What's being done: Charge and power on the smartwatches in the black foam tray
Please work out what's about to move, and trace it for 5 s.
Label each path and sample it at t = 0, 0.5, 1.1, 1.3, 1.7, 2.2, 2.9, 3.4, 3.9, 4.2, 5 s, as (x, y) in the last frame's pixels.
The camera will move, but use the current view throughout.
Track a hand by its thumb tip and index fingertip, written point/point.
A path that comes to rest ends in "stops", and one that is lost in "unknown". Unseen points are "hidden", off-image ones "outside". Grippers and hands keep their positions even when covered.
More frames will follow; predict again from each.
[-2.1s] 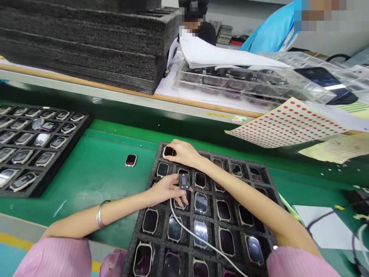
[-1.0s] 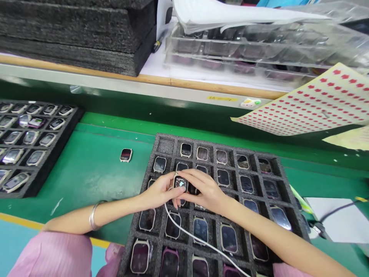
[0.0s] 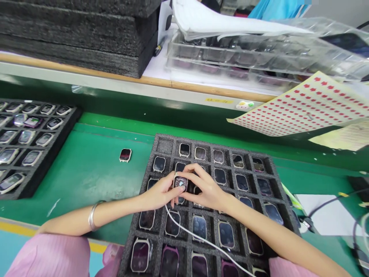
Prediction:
black charging puck with white cable: (178, 189) (179, 177) (186, 182) (183, 185) (181, 188) (180, 192) (179, 195) (181, 196) (184, 187) (171, 173) (171, 184)
silver smartwatch body: (180, 184) (178, 150) (167, 148) stops
silver smartwatch body: (184, 149) (184, 149) (184, 149) (190, 181) (188, 185) (187, 188) (186, 190) (187, 193) (191, 182) (195, 176) (192, 190)
left hand: (186, 187)/(185, 182) (191, 185)/(186, 176) (197, 199)/(190, 185) (197, 205)/(192, 186) (196, 194)/(194, 185) (196, 198)/(196, 186) (195, 196)/(194, 190) (193, 198)/(194, 189) (196, 200)/(193, 194) (188, 185)/(179, 170) (190, 190)/(184, 185)
right hand: (182, 191)/(176, 174) (172, 155)/(171, 147) (185, 156)/(186, 147) (191, 183)/(188, 171) (190, 193)/(186, 177) (189, 195)/(185, 181) (188, 197)/(182, 181) (190, 199)/(184, 184) (191, 190)/(188, 180) (202, 172)/(192, 176) (196, 197)/(186, 180)

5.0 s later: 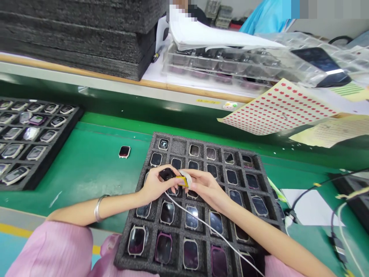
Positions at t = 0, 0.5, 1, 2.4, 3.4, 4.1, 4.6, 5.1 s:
black charging puck with white cable: (167, 175) (166, 178) (171, 173) (174, 189) (174, 190) (176, 185) (176, 189) (176, 209)
silver smartwatch body: (185, 179) (181, 191) (187, 179) (182, 186) (181, 187) (181, 178) (180, 184) (183, 207)
left hand: (183, 179)/(178, 176) (185, 201)/(175, 168) (182, 177)/(180, 174) (191, 196)/(185, 198) (187, 193)/(182, 192) (182, 177)/(182, 191) (184, 186)/(183, 196) (185, 216)/(184, 218)
right hand: (188, 184)/(180, 171) (185, 210)/(176, 182) (194, 183)/(182, 172) (187, 192)/(179, 178) (183, 195)/(177, 176) (182, 186)/(178, 171) (182, 196)/(176, 175) (194, 217)/(183, 197)

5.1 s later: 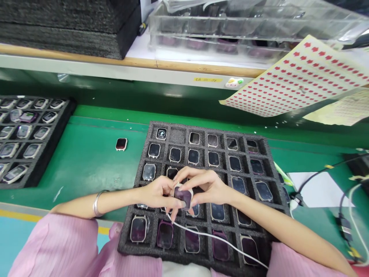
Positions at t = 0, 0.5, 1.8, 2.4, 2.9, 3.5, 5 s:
black charging puck with white cable: (176, 200) (176, 182) (175, 182) (175, 184) (177, 191) (176, 185) (175, 191)
silver smartwatch body: (183, 198) (183, 178) (181, 177) (180, 179) (182, 187) (181, 180) (180, 188)
left hand: (185, 206)/(184, 208) (187, 184)/(183, 185) (186, 184)/(182, 185) (184, 186)/(180, 187) (183, 196)/(183, 197) (185, 186)/(178, 190) (180, 191)/(177, 184)
right hand: (194, 208)/(181, 188) (183, 186)/(177, 167) (181, 185)/(174, 167) (181, 190)/(175, 167) (190, 195)/(178, 178) (184, 195)/(176, 168) (186, 190)/(175, 175)

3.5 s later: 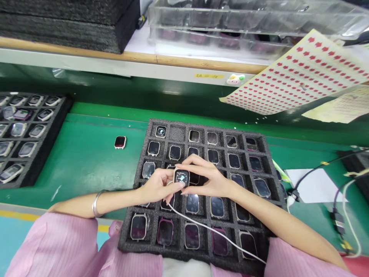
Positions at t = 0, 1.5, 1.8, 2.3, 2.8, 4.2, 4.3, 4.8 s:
black charging puck with white cable: (176, 182) (175, 188) (175, 181) (175, 180) (175, 180) (175, 182) (175, 182) (175, 174)
silver smartwatch body: (181, 178) (180, 186) (179, 177) (180, 176) (179, 177) (180, 179) (180, 179) (179, 169)
left hand: (185, 183)/(178, 188) (180, 188)/(178, 182) (181, 181)/(176, 175) (182, 182)/(176, 175) (180, 178)/(176, 175) (181, 185)/(174, 177) (180, 185)/(174, 177) (180, 167)/(184, 166)
right hand: (185, 193)/(177, 166) (187, 187)/(176, 173) (182, 191)/(173, 164) (183, 190)/(174, 166) (182, 188)/(174, 167) (185, 195)/(174, 168) (184, 194)/(174, 167) (180, 174)/(172, 160)

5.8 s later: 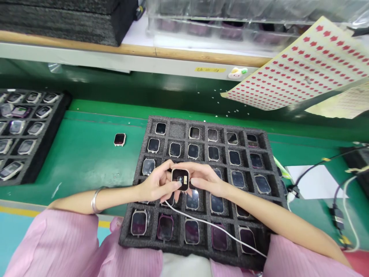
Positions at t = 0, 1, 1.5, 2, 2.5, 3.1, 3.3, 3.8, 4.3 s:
black charging puck with white cable: (176, 183) (176, 182) (184, 182) (211, 173) (203, 166) (196, 171) stops
silver smartwatch body: (180, 179) (180, 178) (250, 165) (272, 167) (294, 169) stops
silver smartwatch body: (194, 132) (194, 132) (194, 132) (194, 132) (195, 132) (201, 167) (199, 165) (200, 171) (200, 169)
left hand: (179, 184)/(175, 177) (182, 184)/(176, 175) (189, 194)/(190, 178) (222, 186)/(211, 182) (213, 178)/(209, 174) (213, 179)/(209, 170) (209, 173)/(207, 169) (209, 177)/(206, 175) (209, 172)/(204, 174)
right hand: (189, 184)/(175, 167) (187, 194)/(172, 164) (242, 168)/(242, 162) (284, 165)/(280, 154) (194, 138)/(195, 131) (205, 174)/(197, 160) (202, 173)/(198, 158) (204, 179)/(198, 162) (203, 179)/(198, 158)

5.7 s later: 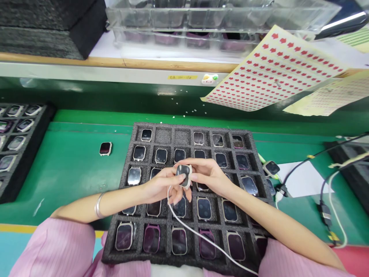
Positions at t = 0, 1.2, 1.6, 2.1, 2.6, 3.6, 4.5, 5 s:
black charging puck with white cable: (179, 180) (184, 178) (182, 178) (182, 178) (178, 179) (186, 169) (179, 178) (179, 180)
silver smartwatch body: (183, 175) (192, 169) (188, 171) (189, 173) (184, 175) (185, 138) stops
silver smartwatch body: (198, 138) (198, 138) (198, 138) (198, 138) (198, 138) (202, 140) (184, 173) (185, 176)
left hand: (185, 173)/(187, 186) (190, 179)/(193, 184) (185, 178)/(187, 184) (187, 189)/(192, 182) (190, 182)/(186, 179) (193, 182)/(189, 174) (188, 179)/(186, 177) (189, 181)/(185, 178)
right hand: (190, 175)/(180, 162) (190, 177)/(187, 162) (189, 179)/(185, 162) (187, 180)/(184, 165) (184, 183)/(181, 166) (199, 149)/(199, 138) (184, 183)/(182, 166) (186, 186)/(184, 168)

